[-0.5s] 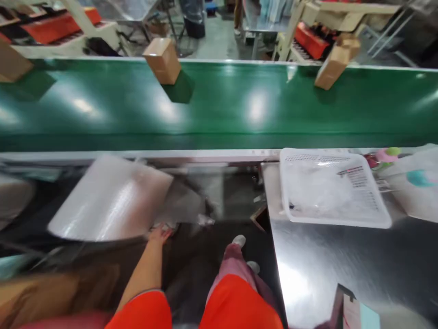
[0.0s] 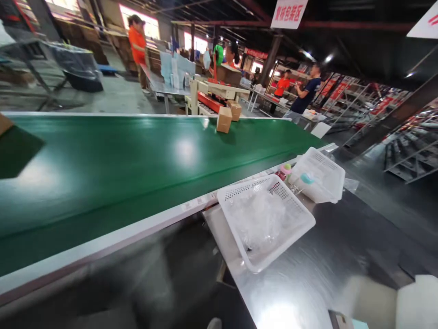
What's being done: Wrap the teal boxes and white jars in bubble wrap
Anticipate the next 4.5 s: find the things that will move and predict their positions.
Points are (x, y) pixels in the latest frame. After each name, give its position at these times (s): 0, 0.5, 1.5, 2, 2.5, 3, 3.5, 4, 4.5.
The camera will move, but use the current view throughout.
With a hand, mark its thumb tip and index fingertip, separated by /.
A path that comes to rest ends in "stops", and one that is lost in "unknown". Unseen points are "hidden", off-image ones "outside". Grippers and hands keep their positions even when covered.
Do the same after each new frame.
teal and pink box: (352, 323) (352, 323) (352, 323) (352, 323) (352, 323) outside outside outside (319, 309)
bubble wrap sheet: hidden outside hidden hidden outside (292, 321) (290, 316) outside (277, 327)

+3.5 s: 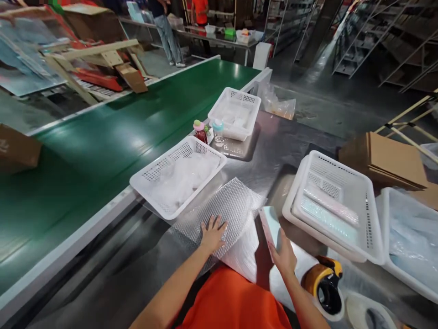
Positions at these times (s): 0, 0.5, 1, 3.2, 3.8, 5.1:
teal and pink box: (272, 230) (259, 215) (238, 207) (238, 208) (233, 209) (241, 200)
bubble wrap sheet: (219, 219) (216, 227) (212, 228) (214, 225) (209, 228) (216, 224)
left hand: (224, 243)/(228, 222) (222, 237)/(221, 217) (221, 240)/(217, 218) (237, 208)/(235, 215) (231, 214)/(227, 214) (244, 202)/(241, 205)
right hand: (272, 241)/(281, 229) (261, 229)/(267, 214) (241, 217)/(242, 204) (239, 228)/(235, 216) (235, 216)/(240, 205) (246, 211)/(249, 200)

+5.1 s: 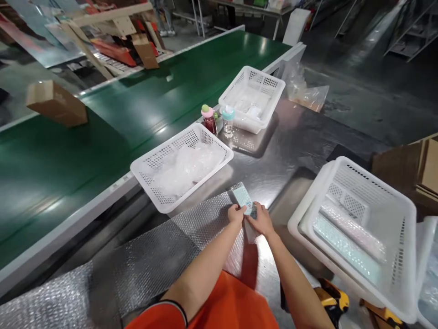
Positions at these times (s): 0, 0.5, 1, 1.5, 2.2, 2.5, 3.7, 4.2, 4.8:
teal and pink box: (244, 202) (238, 207) (228, 211) (246, 205) (242, 206) (234, 208) (237, 207) (245, 203) (248, 214)
bubble wrap sheet: (212, 224) (203, 228) (191, 232) (204, 234) (204, 238) (200, 238) (200, 236) (209, 232) (221, 238)
left hand: (246, 205)/(243, 207) (234, 211)/(233, 213) (221, 219)/(219, 218) (213, 237)/(214, 217) (215, 234)/(213, 213) (213, 234)/(212, 216) (217, 224)/(215, 207) (221, 223)/(219, 205) (225, 243)/(226, 223)
right hand: (247, 217)/(252, 204) (240, 224)/(245, 210) (226, 233)/(223, 222) (244, 221)/(252, 203) (240, 224)/(239, 211) (234, 226)/(231, 213) (237, 222)/(236, 205) (246, 219)/(244, 202) (278, 250)/(284, 238)

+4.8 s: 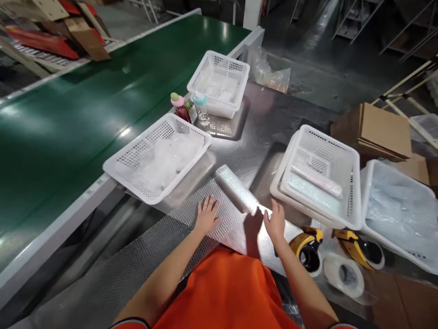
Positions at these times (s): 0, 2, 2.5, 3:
bubble wrap sheet: (216, 212) (230, 196) (237, 192) (233, 193)
left hand: (221, 218)/(219, 201) (194, 216)/(193, 206) unknown
right hand: (266, 209)/(270, 199) (256, 211)/(259, 201) (247, 206)/(248, 193) (226, 219)/(225, 211)

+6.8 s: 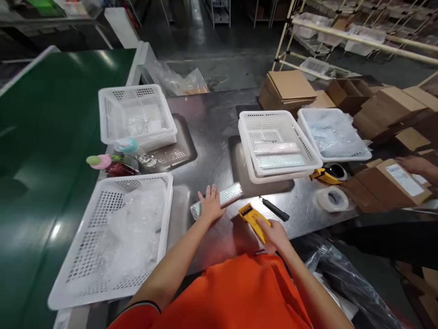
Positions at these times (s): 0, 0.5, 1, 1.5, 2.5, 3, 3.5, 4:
teal and pink box: (217, 200) (227, 200) (282, 114) (288, 122) (290, 124) (290, 124) (290, 124) (295, 122)
bubble wrap sheet: (217, 200) (227, 200) (282, 114) (288, 122) (290, 124) (290, 124) (290, 124) (295, 122)
yellow tape dispenser: (255, 225) (304, 206) (303, 201) stops
white plastic basket: (278, 144) (278, 144) (278, 144) (284, 151) (282, 152) (283, 153) (281, 153) (277, 155)
paper slip: hidden hidden hidden (279, 144) (279, 146) (275, 128) (274, 125) hidden
left hand: (224, 209)/(219, 190) (227, 197)/(220, 186) (267, 133)/(268, 113) (276, 139)/(279, 125) (277, 142)/(276, 144) (280, 123)/(279, 124) (255, 131)/(247, 127) (265, 148)/(263, 143)
right hand: (258, 217)/(260, 228) (302, 215)/(302, 211) (323, 149)/(321, 143) (307, 162)/(302, 160) (306, 162)/(300, 166) (307, 162)/(302, 165) (321, 164)/(321, 164) (325, 159)/(320, 159)

